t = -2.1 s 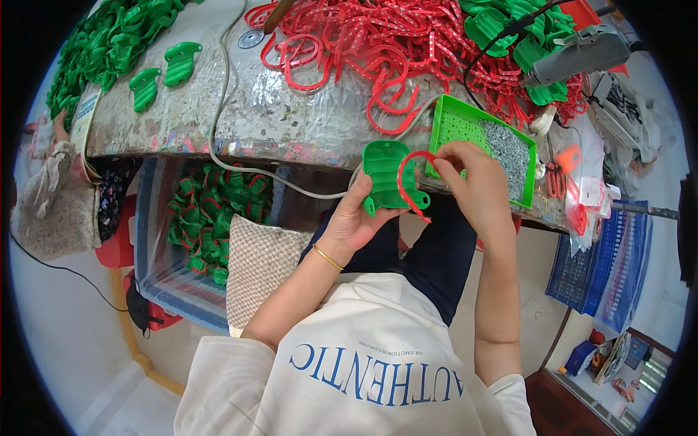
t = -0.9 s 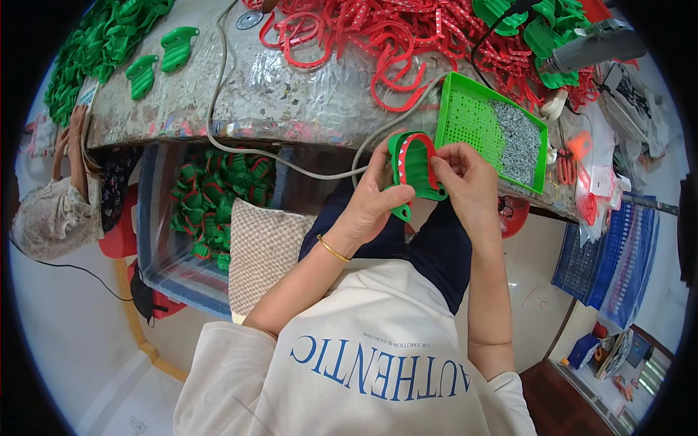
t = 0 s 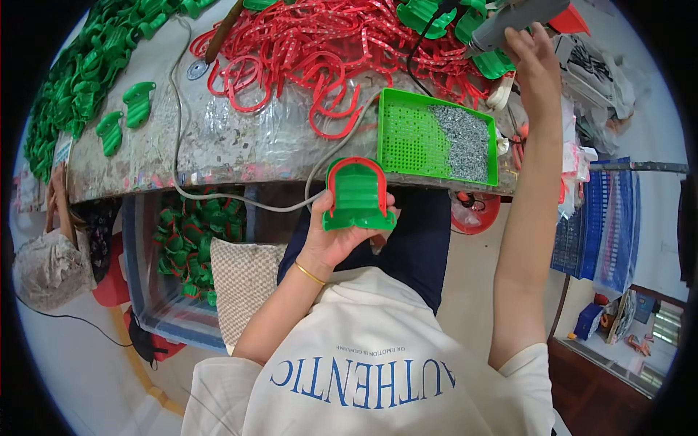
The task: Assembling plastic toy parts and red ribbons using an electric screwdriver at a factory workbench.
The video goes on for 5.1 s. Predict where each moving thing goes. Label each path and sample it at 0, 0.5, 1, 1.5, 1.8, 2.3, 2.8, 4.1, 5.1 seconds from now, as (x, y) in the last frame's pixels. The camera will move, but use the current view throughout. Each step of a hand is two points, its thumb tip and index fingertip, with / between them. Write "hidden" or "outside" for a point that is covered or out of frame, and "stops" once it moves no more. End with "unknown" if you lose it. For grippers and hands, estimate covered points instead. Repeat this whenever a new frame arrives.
gray electric screwdriver: (515, 21) (539, 83) (452, 109) (445, 113) (442, 113) (435, 113) (410, 100) (433, 109) (425, 114)
right hand: (514, 31)/(520, 17) (539, 101)/(504, 73) (416, 108)/(423, 102) (410, 110)/(417, 106) (411, 111)/(418, 107) (415, 110)/(421, 105) (395, 97)/(398, 86) (421, 104)/(425, 93) (418, 105)/(423, 97)

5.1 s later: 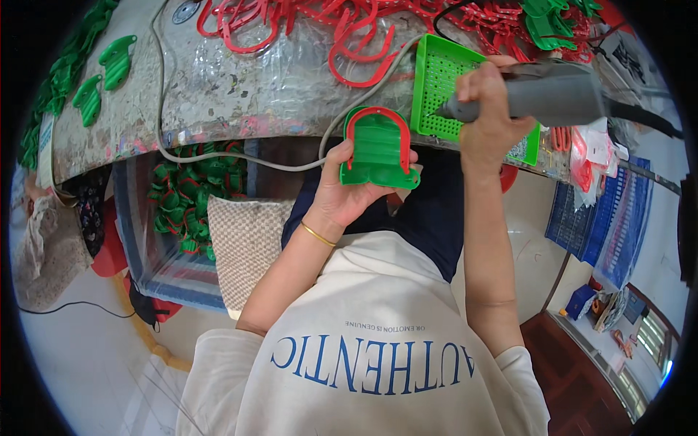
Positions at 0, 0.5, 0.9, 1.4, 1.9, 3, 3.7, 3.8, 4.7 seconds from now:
green plastic toy jaw shell: (377, 149) (379, 150) (381, 152) (368, 152) (369, 149) (385, 159) (388, 167) (386, 166) hidden
gray electric screwdriver: (528, 96) (534, 157) (523, 174) (608, 160) (521, 81) (513, 172) (450, 211) (445, 214) hidden
left hand: (346, 134)/(397, 134) (346, 137)/(395, 132) (348, 140)/(393, 133) (340, 140)/(385, 134) (330, 132)/(388, 131) (349, 133)/(402, 125) (359, 136)/(400, 132) (359, 137)/(399, 132) (179, 201)/(176, 199)
right hand: (480, 65)/(487, 56) (471, 107)/(474, 89) (467, 115)/(468, 113) (529, 111)/(530, 88) (463, 59)/(470, 52) (423, 92)/(423, 68) (407, 119)/(414, 104) (408, 120)/(413, 103) (619, 64)/(610, 44)

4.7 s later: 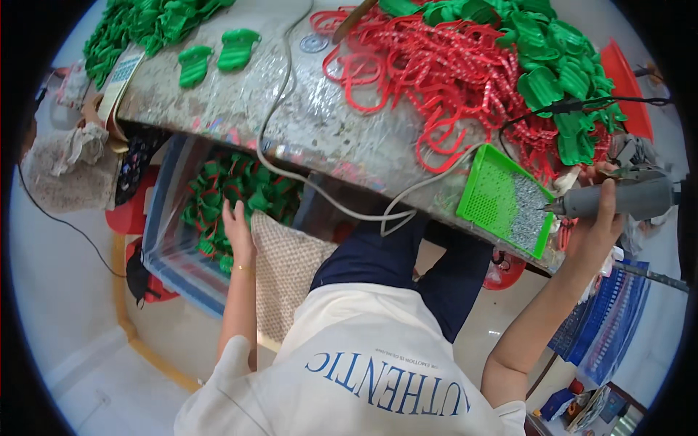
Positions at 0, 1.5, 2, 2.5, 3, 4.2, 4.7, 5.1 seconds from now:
gray electric screwdriver: (616, 199) (616, 148) stops
green plastic toy jaw shell: hidden (444, 134) (417, 170) (376, 185) (378, 190) (436, 217) (435, 218) (430, 233)
red U-shaped toothed strip: hidden hidden hidden hidden hidden (443, 186) (441, 189) (440, 202)
left hand: (236, 202)/(230, 199) (428, 147)/(419, 155) (370, 182)/(363, 150) (344, 170)/(384, 167) (350, 182)/(382, 172) (429, 230)/(425, 176) (440, 236)/(425, 176) (415, 227)/(444, 214)
right hand: (607, 180)/(607, 165) (464, 172)/(471, 156) (443, 201)/(450, 191) (448, 151)/(446, 138) (430, 127)/(426, 119) (456, 203)/(455, 199) (453, 205)/(454, 202) (459, 229)/(468, 216)

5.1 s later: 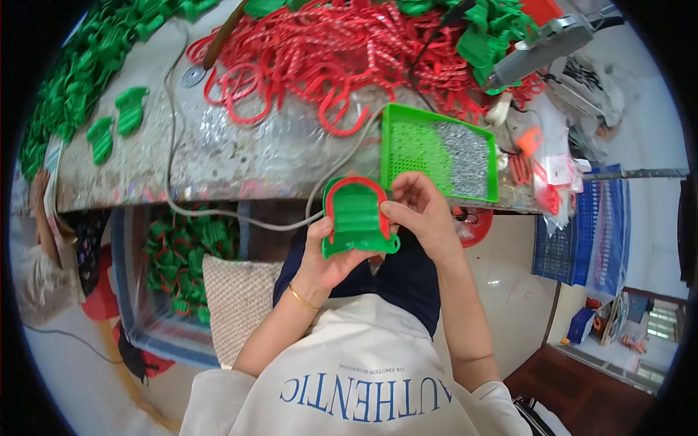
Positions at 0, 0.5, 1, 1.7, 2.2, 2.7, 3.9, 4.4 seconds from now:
gray electric screwdriver: (540, 52) (538, 46) (541, 89) (470, 111) (458, 111) (467, 109) (461, 128) (484, 107)
green plastic toy jaw shell: (357, 218) (380, 229) (369, 219) (365, 209) (363, 209) (366, 208) (376, 218) (355, 199)
red U-shaped toothed strip: (357, 181) (382, 195) (369, 185) (364, 176) (363, 176) (364, 175) (377, 180) (355, 164)
left hand: (333, 219)/(369, 193) (351, 219)/(398, 216) (342, 211)/(386, 203) (336, 201)/(379, 195) (335, 201)/(379, 196) (339, 201)/(384, 196) (350, 204)/(392, 195) (324, 188)/(370, 183)
right hand: (389, 202)/(395, 185) (518, 60)/(513, 34) (548, 118)/(510, 81) (423, 112)/(431, 101) (417, 113)/(426, 103) (438, 106)/(445, 90) (416, 129)/(421, 106) (431, 113)/(435, 100)

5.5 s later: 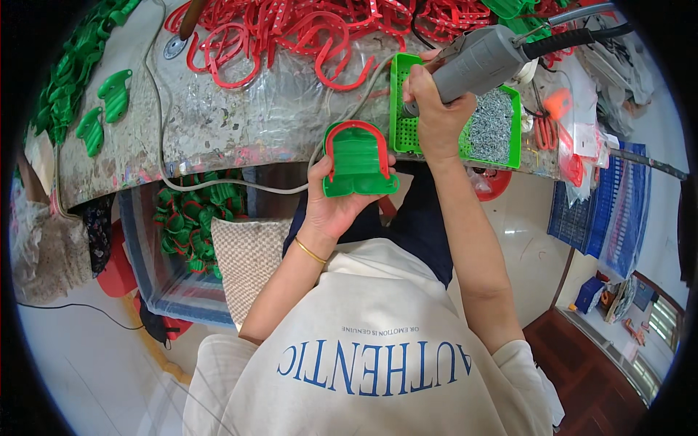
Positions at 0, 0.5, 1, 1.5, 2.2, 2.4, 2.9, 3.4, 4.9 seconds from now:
gray electric screwdriver: (469, 69) (498, 73) (506, 129) (504, 138) (494, 147) (497, 157) (505, 74) (470, 56) (468, 111)
right hand: (412, 70)/(421, 58) (441, 61)/(445, 49) (432, 120)/(438, 92) (431, 126)/(438, 97) (429, 131)/(437, 101) (429, 137)/(437, 106) (441, 67)/(445, 49) (412, 60)/(420, 47) (372, 113)/(375, 75)

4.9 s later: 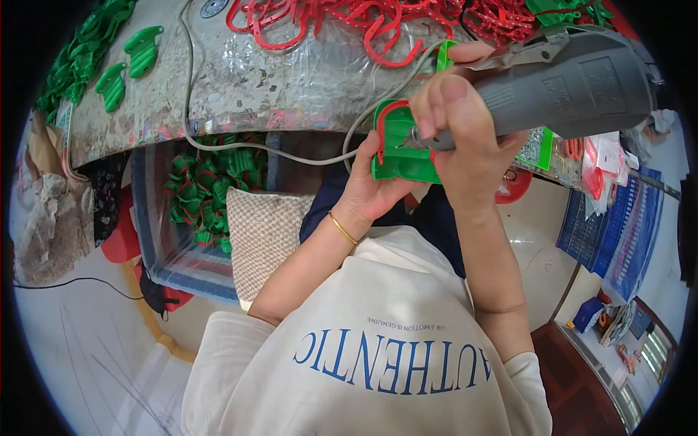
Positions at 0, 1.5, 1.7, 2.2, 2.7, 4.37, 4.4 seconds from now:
gray electric screwdriver: (540, 95) (581, 115) (634, 84) hidden hidden hidden hidden
green plastic toy jaw shell: (402, 145) (400, 138) (380, 143) (217, 217) hidden hidden hidden
red U-shaped toothed strip: (397, 105) (400, 96) (382, 102) (211, 201) hidden hidden hidden
left hand: (368, 125)/(416, 119) (359, 120)/(411, 118) (332, 121)/(403, 119) (194, 221)/(211, 201) (254, 191)/(262, 186) (354, 145)/(410, 146) (350, 144)/(407, 143)
right hand: (444, 81)/(448, 48) (518, 91)/(511, 51) (613, 63)/(597, 25) (632, 106)/(644, 103) (551, 22)/(560, 28) (401, 73)/(407, 60) (399, 73)/(405, 62)

